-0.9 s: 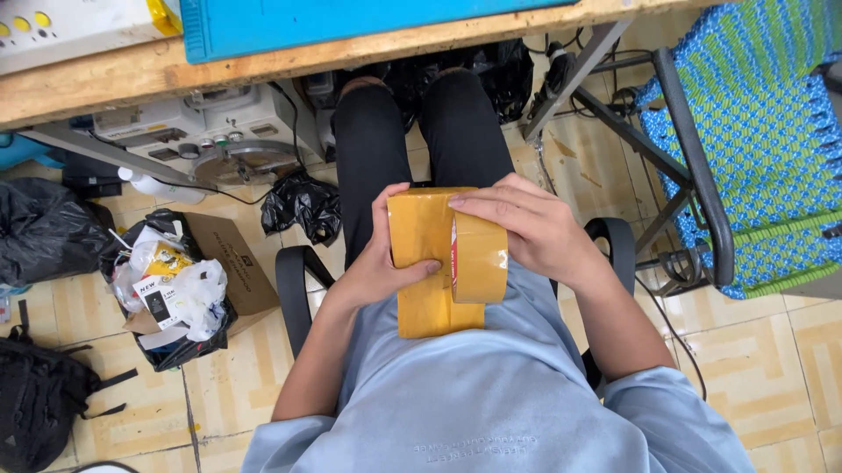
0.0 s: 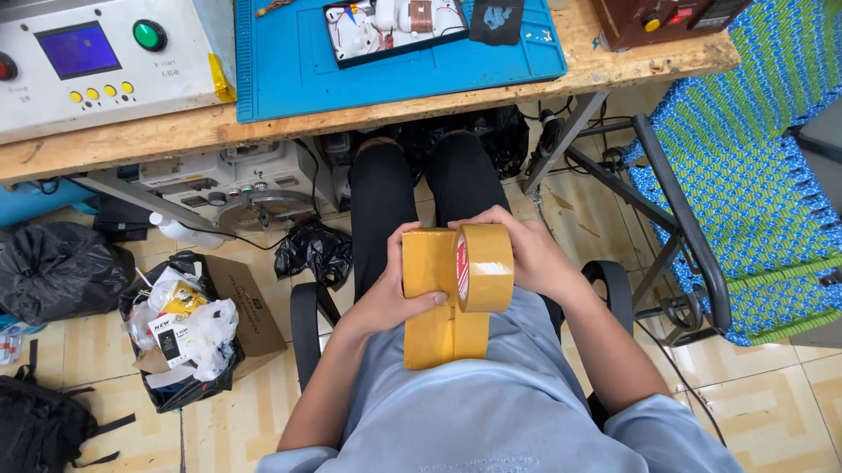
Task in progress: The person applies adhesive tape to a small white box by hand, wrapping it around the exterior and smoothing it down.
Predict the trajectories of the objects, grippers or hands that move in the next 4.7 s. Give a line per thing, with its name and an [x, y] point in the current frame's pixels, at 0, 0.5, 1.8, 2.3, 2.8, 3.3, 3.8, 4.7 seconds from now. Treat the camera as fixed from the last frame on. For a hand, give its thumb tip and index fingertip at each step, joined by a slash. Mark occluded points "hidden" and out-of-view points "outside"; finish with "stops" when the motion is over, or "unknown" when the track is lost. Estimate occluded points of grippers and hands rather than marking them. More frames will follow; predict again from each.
small box wrapped in yellow-brown tape: [441, 298] [444, 298] [446, 295] [443, 288] [431, 283] [436, 284] [434, 289] [431, 300]
roll of yellow-brown packing tape: [484, 268] [489, 247] [490, 197] [485, 191] [460, 344] [461, 358] [460, 355] [466, 295]
left hand: [442, 300]/[420, 225] [443, 305]/[421, 228] [445, 300]/[423, 231] [439, 302]/[413, 229] [422, 322]/[434, 279] [441, 357]/[454, 283] [443, 320]/[450, 312] [471, 352]/[452, 261]
right hand: [466, 265]/[465, 222] [476, 230]/[478, 193] [494, 166]/[480, 149] [474, 185]/[473, 146] [459, 307]/[442, 299] [458, 323]/[440, 311] [464, 341]/[455, 293] [453, 295]/[449, 255]

